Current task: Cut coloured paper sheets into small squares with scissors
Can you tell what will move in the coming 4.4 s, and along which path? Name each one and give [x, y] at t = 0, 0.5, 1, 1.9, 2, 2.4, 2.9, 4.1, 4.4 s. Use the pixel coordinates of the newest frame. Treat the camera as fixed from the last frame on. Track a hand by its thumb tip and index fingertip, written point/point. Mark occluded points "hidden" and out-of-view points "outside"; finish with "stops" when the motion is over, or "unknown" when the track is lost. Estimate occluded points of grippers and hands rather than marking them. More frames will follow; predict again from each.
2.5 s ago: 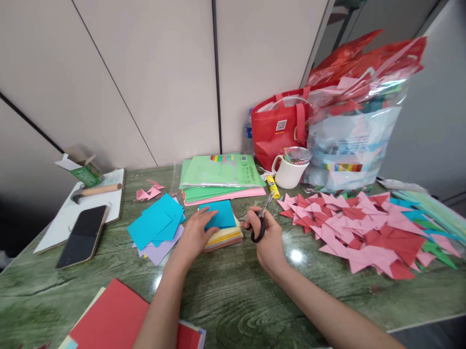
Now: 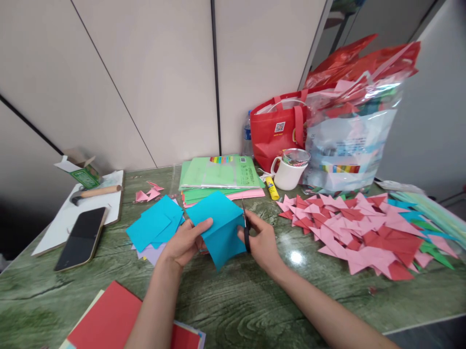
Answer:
black-handled scissors: [246, 228] [255, 221] [263, 217] [264, 216] [266, 214] [267, 213] [229, 247] stops
blue paper sheet: [220, 226] [207, 204] [211, 203] [211, 202] [211, 201] [203, 199] [196, 198] [207, 205] [209, 207]
left hand: [213, 218]/[215, 218] [196, 205]/[200, 201] [202, 206]/[203, 209] [207, 209]/[205, 207] [207, 209]/[205, 203] [203, 207]/[193, 198] [203, 206]/[201, 204] [214, 215]/[213, 214] [213, 219]/[211, 217]
right hand: [239, 228]/[236, 210] [237, 222]/[242, 209] [248, 214]/[252, 207] [250, 214]/[253, 207] [251, 212]/[255, 206] [252, 210]/[258, 202] [215, 268]/[218, 251] [217, 264]/[218, 252] [218, 263]/[218, 248]

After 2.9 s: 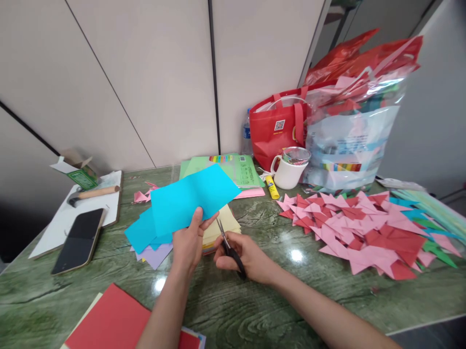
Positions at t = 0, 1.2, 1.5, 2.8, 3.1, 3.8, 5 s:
blue paper sheet: [195, 199] [206, 206] stops
left hand: [202, 207]/[200, 205] [213, 216]/[213, 215] [212, 220]/[211, 218] [212, 219]/[210, 219] [212, 219]/[212, 220] stops

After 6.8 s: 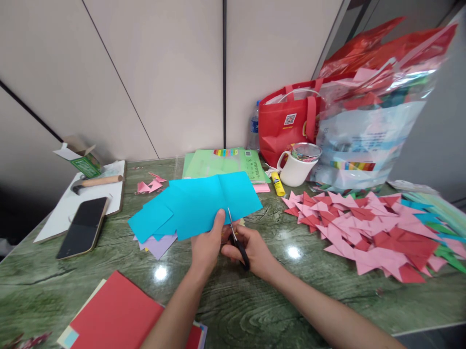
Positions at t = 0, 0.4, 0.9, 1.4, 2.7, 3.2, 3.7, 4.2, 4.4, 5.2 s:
black-handled scissors: [235, 239] [235, 239] [238, 237] [238, 237] [238, 236] [241, 235] [241, 233] [241, 233] [242, 233] [233, 240]
blue paper sheet: [216, 204] [216, 204] [220, 205] [220, 205] [220, 206] [222, 205] [223, 204] [223, 204] [223, 204] [199, 199]
left hand: [220, 212]/[215, 212] [219, 211]/[215, 211] [224, 215]/[218, 213] [224, 215]/[216, 212] [225, 216]/[223, 218] [227, 217]/[223, 215] [228, 217]/[219, 211] [229, 217]/[221, 213] [229, 217]/[223, 214] [212, 207]/[211, 211]
right hand: [222, 255]/[225, 243] [221, 251]/[226, 245] [222, 253]/[228, 237] [222, 251]/[228, 237] [222, 246]/[228, 238] [223, 243]/[234, 238] [224, 243]/[235, 235] [224, 242]/[240, 238] [224, 242]/[240, 238] [221, 259]/[220, 239]

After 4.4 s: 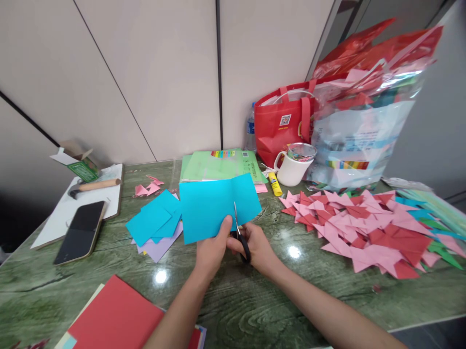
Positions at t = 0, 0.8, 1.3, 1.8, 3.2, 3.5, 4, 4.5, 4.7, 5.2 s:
black-handled scissors: [239, 234] [231, 241] [279, 212] [258, 217] [230, 247] [233, 241] stops
blue paper sheet: [221, 206] [196, 201] [219, 217] [221, 241] [196, 197] [210, 200] stops
left hand: [226, 218]/[221, 216] [210, 209]/[208, 213] [209, 215]/[205, 214] [204, 204]/[208, 207] [204, 205]/[209, 208] [212, 212]/[214, 216] [212, 212]/[213, 216] [211, 211]/[213, 218] [212, 209]/[217, 221] [211, 209]/[212, 211]
right hand: [221, 243]/[237, 239] [218, 261]/[218, 241] [275, 199]/[270, 194] [245, 220]/[240, 212] [218, 264]/[218, 253] [220, 257]/[219, 247] [220, 258]/[219, 244] [220, 258]/[218, 243] [220, 258]/[218, 243] [220, 255]/[223, 242]

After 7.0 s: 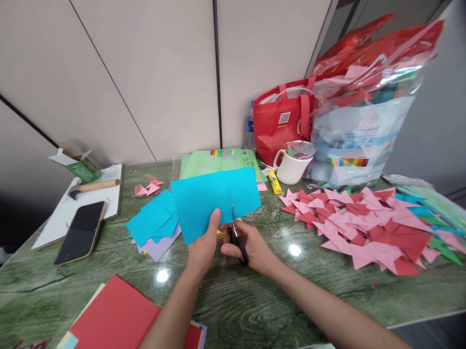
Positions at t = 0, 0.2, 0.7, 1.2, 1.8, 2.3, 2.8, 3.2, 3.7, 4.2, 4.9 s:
black-handled scissors: [237, 237] [237, 237] [236, 237] [236, 235] [239, 233] [240, 233] [240, 232] [240, 232] [240, 231] [242, 238] [258, 210]
blue paper sheet: [216, 201] [216, 201] [216, 201] [216, 200] [221, 203] [222, 203] [223, 203] [223, 203] [224, 202] [198, 202] [208, 205]
blue paper square: hidden hidden hidden hidden hidden hidden hidden hidden hidden [285, 223] [253, 207]
left hand: [215, 210]/[208, 208] [216, 210]/[208, 208] [214, 210]/[206, 206] [215, 211]/[209, 209] [219, 214]/[207, 206] [220, 215]/[208, 205] [219, 215]/[207, 205] [220, 215]/[207, 204] [222, 212]/[214, 205] [213, 207]/[214, 204] [224, 216]/[217, 207]
right hand: [222, 254]/[223, 235] [222, 254]/[225, 237] [222, 252]/[227, 239] [220, 245]/[225, 239] [222, 246]/[229, 235] [222, 244]/[233, 237] [221, 241]/[233, 239] [222, 238]/[232, 239] [225, 233]/[233, 242] [227, 234]/[230, 227] [263, 211]/[260, 206]

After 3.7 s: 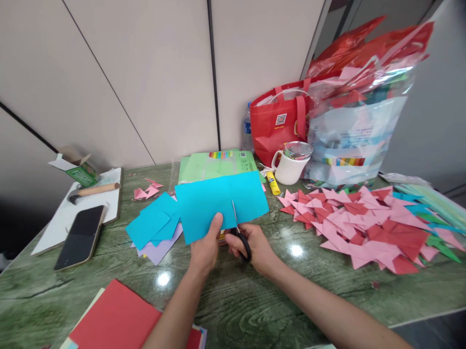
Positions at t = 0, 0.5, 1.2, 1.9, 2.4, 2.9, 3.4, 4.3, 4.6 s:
black-handled scissors: [239, 233] [240, 239] [257, 211] [255, 235] [232, 234] [237, 228] [237, 227] [260, 213] [263, 212]
blue paper sheet: [222, 205] [196, 204] [207, 207] [211, 203] [146, 224] [134, 231] stops
blue paper square: hidden [284, 224] [252, 208] [215, 206] [147, 224] hidden hidden hidden hidden
pale yellow paper sheet: hidden [227, 217] [227, 217] [227, 217] [227, 217] [227, 217] [212, 219] [224, 209] [221, 206]
left hand: [220, 214]/[213, 207] [211, 209]/[213, 206] [223, 218]/[216, 209] [216, 211]/[213, 207] [167, 205]/[170, 207] [188, 209]/[182, 205] [214, 213]/[206, 205] [213, 209]/[215, 197] [221, 214]/[215, 196]
right hand: [224, 236]/[232, 244] [226, 236]/[229, 229] [262, 212]/[258, 208] [238, 235]/[246, 224] [234, 236]/[224, 232] [233, 232]/[231, 221] [233, 232]/[230, 220] [247, 211]/[259, 208] [251, 209]/[262, 205]

